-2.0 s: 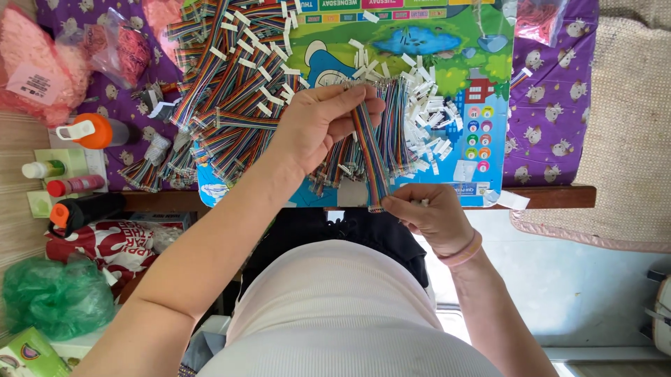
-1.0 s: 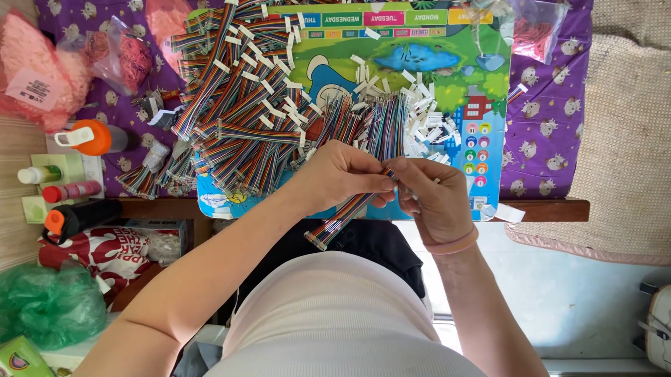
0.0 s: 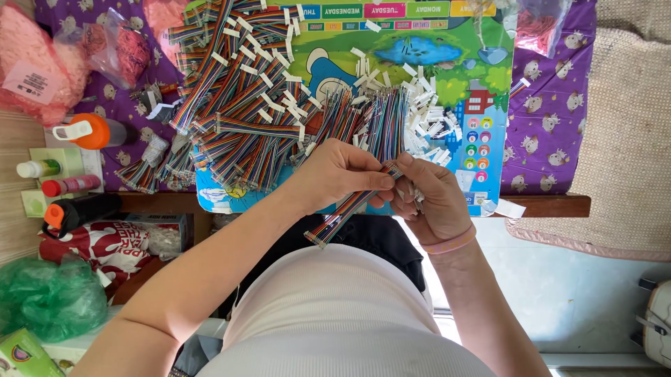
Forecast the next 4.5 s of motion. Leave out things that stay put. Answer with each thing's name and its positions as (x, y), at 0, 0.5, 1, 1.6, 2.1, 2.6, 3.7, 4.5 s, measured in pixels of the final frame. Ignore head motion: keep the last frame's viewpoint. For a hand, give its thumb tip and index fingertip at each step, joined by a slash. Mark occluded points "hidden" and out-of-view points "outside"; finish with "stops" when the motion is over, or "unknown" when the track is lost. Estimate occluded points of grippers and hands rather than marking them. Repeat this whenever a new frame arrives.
rainbow ribbon cable: (353, 203) (343, 202) (341, 199) (339, 215) (336, 214) (323, 215) (318, 209) (318, 205)
handful of white plastic connectors: (417, 196) (413, 197) (409, 194) (406, 199) (410, 210) (418, 198) (415, 196) (412, 194)
left hand: (392, 183)/(391, 186) (389, 184)/(388, 187) (383, 177)/(385, 180) (384, 206)/(388, 208) (380, 207)/(384, 209) (375, 212)/(376, 215) (366, 206)/(370, 210) (368, 209)/(372, 210)
right hand: (402, 157)/(402, 184) (408, 155)/(402, 191) (411, 161)/(382, 154) (394, 178)/(379, 160) (394, 187)/(378, 184) (396, 201)/(387, 186) (388, 206)/(383, 193) (391, 204)/(385, 189)

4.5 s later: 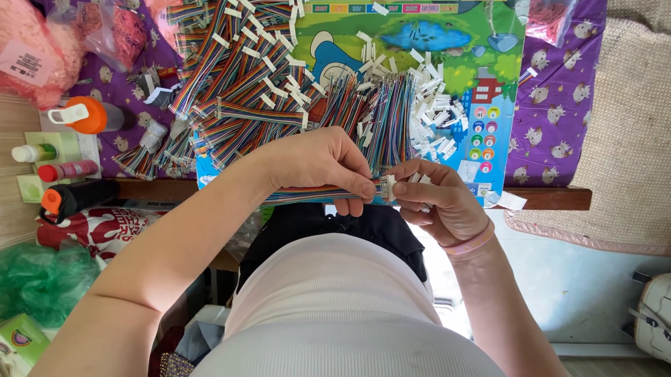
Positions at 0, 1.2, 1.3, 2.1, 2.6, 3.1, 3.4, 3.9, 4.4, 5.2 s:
rainbow ribbon cable: (323, 193) (322, 194) (324, 191) (326, 181) (328, 179) (269, 129) stops
rainbow ribbon cable: hidden hidden hidden hidden hidden hidden (408, 129) (400, 103) (362, 108) (365, 182)
handful of white plastic connectors: (418, 183) (418, 182) (418, 180) (410, 181) (403, 173) hidden hidden hidden hidden hidden
white plastic connector: (391, 187) (387, 186) (387, 183) (381, 178) (377, 167) (318, 89) stops
left hand: (374, 198)/(378, 199) (372, 193)/(376, 199) (373, 190)/(376, 197) (367, 184)/(364, 201) (366, 170)/(356, 189) (332, 134)/(334, 108) (351, 151)/(356, 137) (404, 158)/(410, 161) (394, 137)/(399, 136) (403, 152)/(396, 165)
right hand: (397, 193)/(390, 178) (387, 189)/(386, 178) (386, 188)/(385, 178) (380, 186)/(379, 179) (375, 176)/(375, 171) (401, 166)/(414, 171) (422, 158)/(423, 161) (395, 168)/(389, 172) (390, 166)/(389, 170) (405, 123)/(394, 135)

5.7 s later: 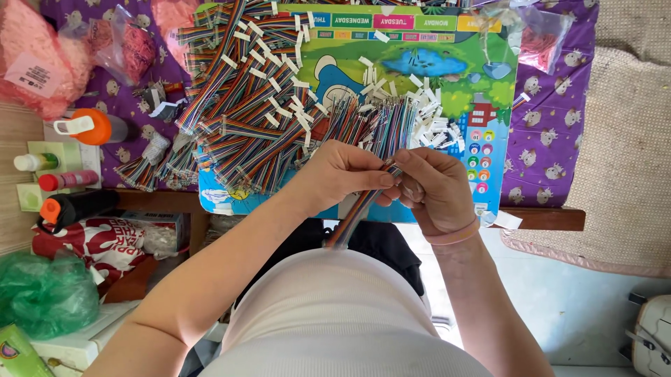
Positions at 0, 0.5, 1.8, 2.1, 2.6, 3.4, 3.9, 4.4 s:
rainbow ribbon cable: (363, 203) (359, 201) (336, 206) (335, 207) (333, 211) (319, 204) stops
handful of white plastic connectors: hidden (409, 187) (408, 197) (409, 194) (408, 207) hidden hidden (419, 201)
white plastic connector: hidden hidden hidden (390, 174) (387, 189) (384, 203) stops
left hand: (393, 183)/(397, 183) (391, 181)/(395, 183) (376, 197)/(381, 198) (376, 197)/(382, 197) (374, 203)/(380, 202) (367, 210)/(370, 212) stops
right hand: (401, 152)/(395, 167) (398, 151)/(396, 173) (395, 173)/(385, 159) (400, 173)/(376, 158) (394, 182)/(380, 178) (392, 208)/(381, 192) (389, 207)/(379, 192) (386, 207)/(376, 192)

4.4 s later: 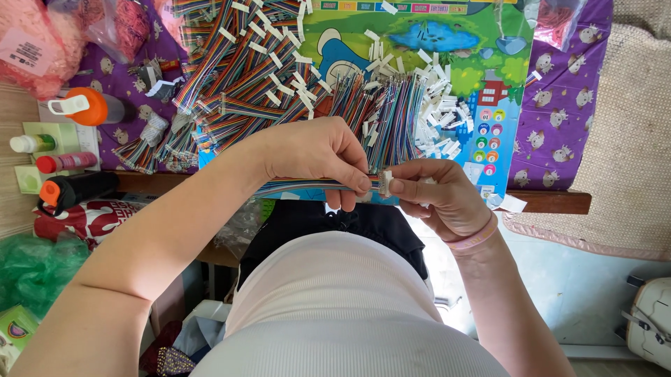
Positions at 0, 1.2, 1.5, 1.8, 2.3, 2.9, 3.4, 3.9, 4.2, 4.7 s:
rainbow ribbon cable: (320, 185) (327, 181) (330, 177) (327, 183) (282, 119) stops
rainbow ribbon cable: hidden hidden hidden hidden hidden (406, 125) (410, 107) (384, 126) (371, 154) (360, 186)
white plastic connector: (387, 183) (391, 170) (386, 166) (379, 174) (337, 122) (293, 67) stops
left hand: (369, 191)/(373, 196) (369, 181)/(364, 199) (370, 178)/(368, 197) (364, 180)/(366, 203) (298, 93)/(294, 72) (409, 168)/(412, 171) (409, 165)/(418, 167) (401, 114)/(407, 123) (402, 104)/(408, 114) (401, 163)/(405, 165)
right hand: (392, 188)/(383, 173) (390, 180)/(389, 171) (383, 176)/(384, 170) (378, 183)/(381, 174) (422, 160)/(426, 163) (416, 176)/(412, 183) (399, 176)/(396, 183) (400, 184)/(398, 187) (416, 164)/(399, 167) (409, 137)/(401, 143)

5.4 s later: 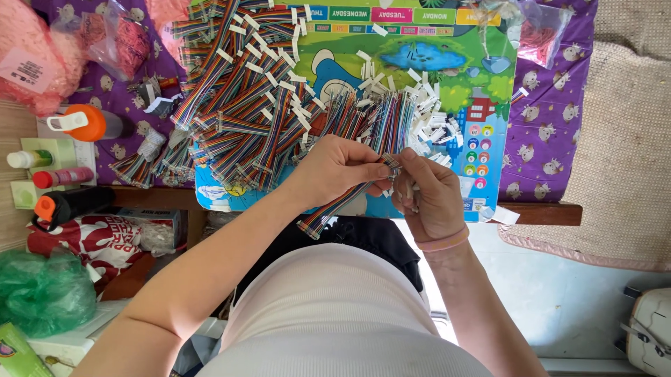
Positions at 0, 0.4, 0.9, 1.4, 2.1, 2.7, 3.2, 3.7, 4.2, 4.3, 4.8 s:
rainbow ribbon cable: (348, 197) (346, 191) (338, 204) (325, 201) (321, 201) (321, 203) (320, 202) (324, 198) (328, 192) (328, 189) (332, 169)
handful of white plastic connectors: (413, 192) (417, 192) (420, 207) (427, 212) (427, 214) (426, 208) (424, 204) (422, 198) (420, 202) stops
white plastic connector: hidden hidden (389, 179) (390, 190) (389, 194) (386, 196) (384, 191) (386, 188) (386, 180) (381, 182) (393, 172)
left hand: (389, 171)/(392, 174) (380, 164)/(381, 170) (383, 191)/(383, 195) (380, 206)/(379, 208) (378, 205)/(378, 208) (376, 206)/(379, 211) (374, 201)/(379, 208) (366, 197)/(369, 211) (371, 187)/(367, 205) (365, 187)/(360, 203) (369, 176)/(368, 169)
right hand: (409, 153)/(393, 160) (408, 169)/(394, 152) (394, 181)/(381, 171) (401, 197)/(387, 185) (400, 199)/(387, 186) (394, 201)/(386, 192) (388, 195)/(382, 187) (384, 195)/(384, 185) (386, 188)/(387, 181) (379, 187)/(381, 181) (394, 179)/(390, 174)

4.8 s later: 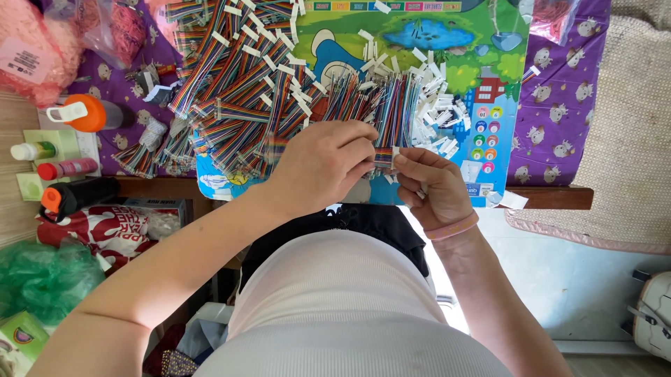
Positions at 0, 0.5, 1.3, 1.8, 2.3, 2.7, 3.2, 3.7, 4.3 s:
rainbow ribbon cable: (330, 155) (296, 136) (249, 118) stops
rainbow ribbon cable: hidden hidden (418, 122) (391, 123) (374, 181) stops
handful of white plastic connectors: (421, 193) hidden hidden hidden hidden hidden hidden (419, 172) (423, 171)
white plastic connector: (395, 157) (356, 126) (299, 95) stops
left hand: (370, 162)/(370, 154) (339, 140)/(338, 140) (416, 160)/(430, 155) (407, 135)/(410, 143) (414, 155)/(411, 162) (405, 163)/(404, 166) (405, 161)/(405, 163) (412, 162)/(406, 166) (407, 152)/(412, 155)
right hand: (397, 164)/(393, 159) (426, 148)/(418, 144) (423, 171)/(429, 178) (395, 187)/(393, 192) (421, 124)/(410, 138) (412, 130)/(402, 146) (412, 127)/(404, 144) (412, 129)/(407, 147) (419, 129)/(411, 142)

